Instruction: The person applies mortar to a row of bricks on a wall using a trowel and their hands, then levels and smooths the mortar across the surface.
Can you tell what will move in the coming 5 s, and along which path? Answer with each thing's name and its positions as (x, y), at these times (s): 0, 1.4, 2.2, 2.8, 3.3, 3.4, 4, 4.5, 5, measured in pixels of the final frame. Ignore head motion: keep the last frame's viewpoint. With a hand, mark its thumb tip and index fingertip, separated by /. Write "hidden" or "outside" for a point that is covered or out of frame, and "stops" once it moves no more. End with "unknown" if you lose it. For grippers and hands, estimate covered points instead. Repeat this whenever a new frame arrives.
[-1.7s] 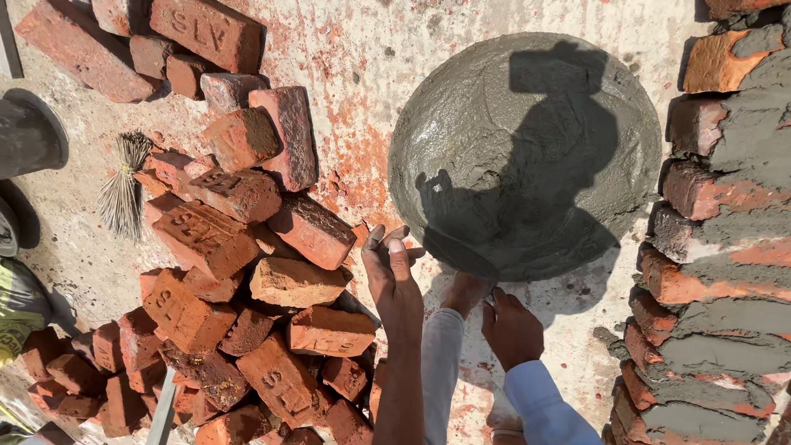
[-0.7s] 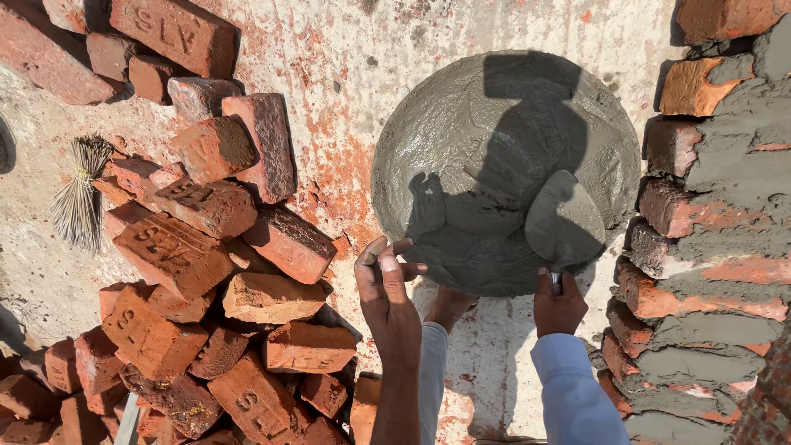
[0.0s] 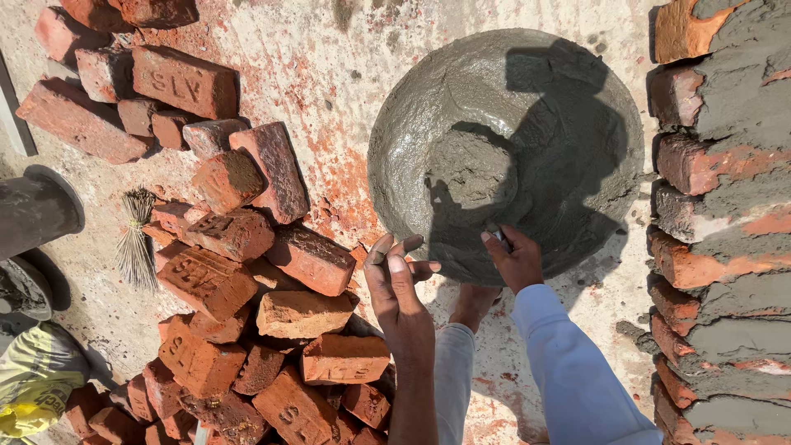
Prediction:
steel masonry trowel: (477, 192) (692, 442) (710, 420) (711, 417) (709, 417) (709, 429) (706, 420) (716, 422) (730, 431)
left hand: (393, 255)/(394, 232) (660, 444)/(682, 412) (782, 399)/(741, 343) (775, 395)/(738, 340) (782, 403)/(745, 347) (774, 396)/(738, 346) (764, 395)/(725, 341) (763, 393)/(727, 340) (758, 383)/(722, 333)
right hand: (486, 233)/(495, 246) outside (682, 435)/(677, 426) (676, 434)/(669, 426) (671, 443)/(663, 432) outside/(668, 438) (679, 432)/(668, 427) (682, 440)/(672, 428) (695, 441)/(685, 435)

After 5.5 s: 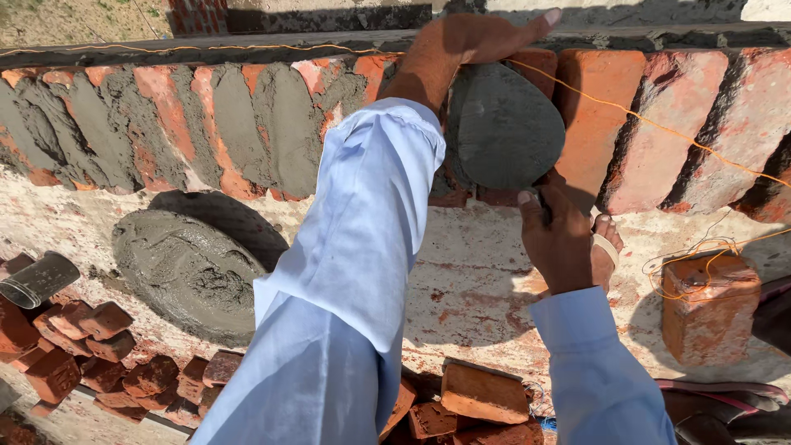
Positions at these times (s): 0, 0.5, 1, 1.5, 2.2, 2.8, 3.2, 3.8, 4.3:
steel masonry trowel: (512, 138) (520, 217) (567, 265) (479, 261) (181, 225) (267, 300) (246, 312) (530, 257) (679, 133)
right hand: (529, 197)/(539, 193) (541, 263)/(550, 254) (566, 326)/(562, 320) (489, 327)/(497, 319) (178, 229)/(179, 211) (273, 304)/(280, 287) (262, 330)/(271, 312) (547, 362)/(546, 332) (654, 237)/(661, 237)

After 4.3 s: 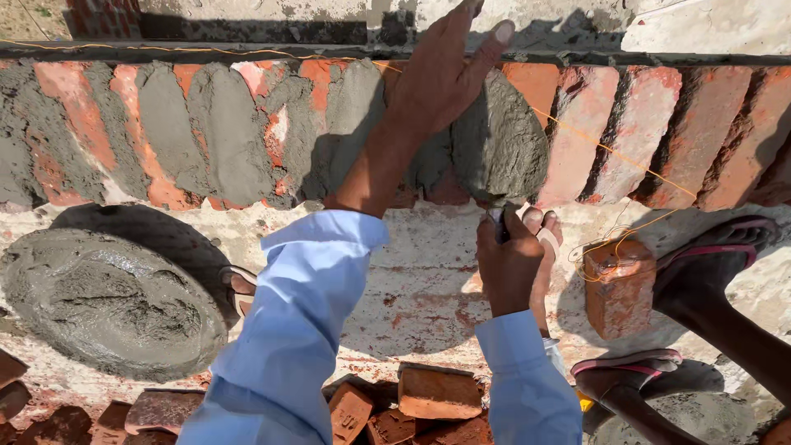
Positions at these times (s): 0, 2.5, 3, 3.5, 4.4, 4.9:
steel masonry trowel: (499, 158) (496, 239) (469, 137) (555, 145) (529, 196) (504, 197)
right hand: (493, 219)/(498, 219) (474, 288)/(470, 283) (453, 190)/(443, 187) (533, 204)/(541, 201) (534, 253)/(544, 239) (509, 242)/(496, 251)

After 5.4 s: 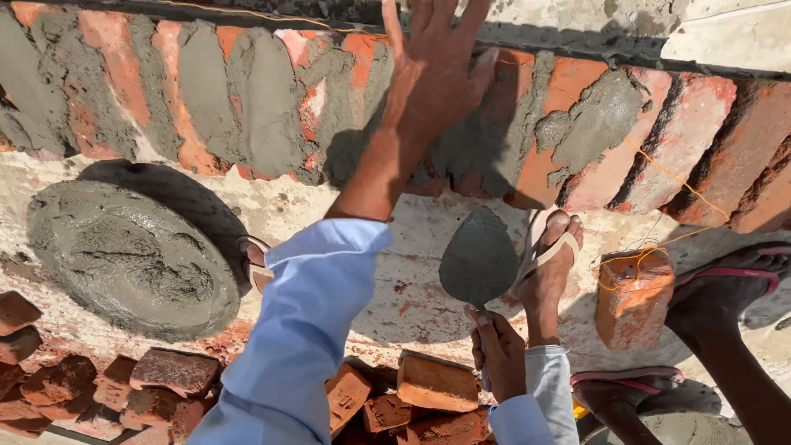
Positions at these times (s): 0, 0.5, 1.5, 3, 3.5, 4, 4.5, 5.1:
steel masonry trowel: (478, 268) (244, 260) (242, 311) outside outside (720, 199) outside (709, 163)
right hand: (486, 315)/(475, 312) (277, 296)/(289, 282) (257, 319)/(268, 305) (735, 255)/(755, 259) (723, 262)/(738, 266) (734, 288)/(748, 280) (752, 277)/(777, 272) (692, 274)/(673, 275)

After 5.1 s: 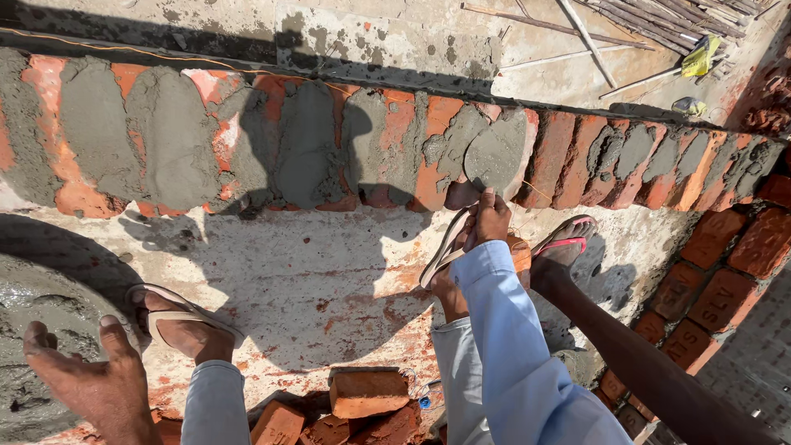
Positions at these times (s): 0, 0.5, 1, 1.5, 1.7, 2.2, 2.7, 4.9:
steel masonry trowel: (497, 161) (346, 253) outside (4, 380) (5, 409) outside outside (531, 273)
left hand: (115, 324)/(41, 326) (77, 338)/(8, 350) outside outside outside outside outside outside
right hand: (498, 226)/(488, 231) (353, 292)/(343, 296) (6, 311)/(32, 286) (43, 416)/(59, 414) (24, 443)/outside outside outside (533, 328)/(532, 329)

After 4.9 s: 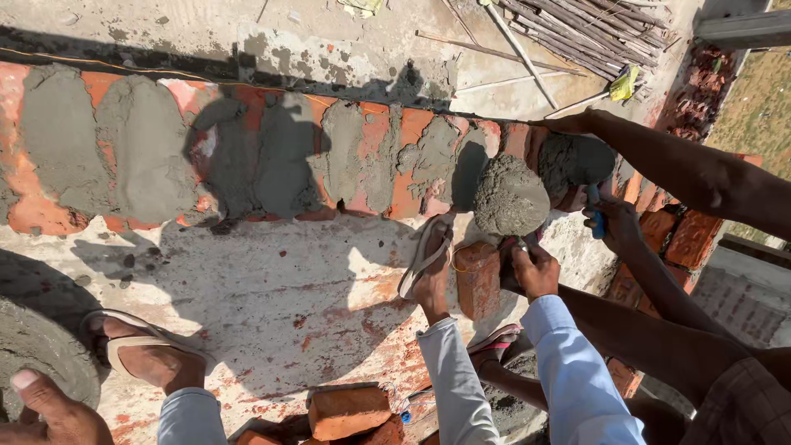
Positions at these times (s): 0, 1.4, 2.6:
steel masonry trowel: (510, 205) (547, 177) (277, 256)
left hand: (17, 383)/outside (60, 345)/(27, 369) outside
right hand: (517, 251)/(515, 254) (572, 209)/(562, 213) (317, 300)/(308, 303)

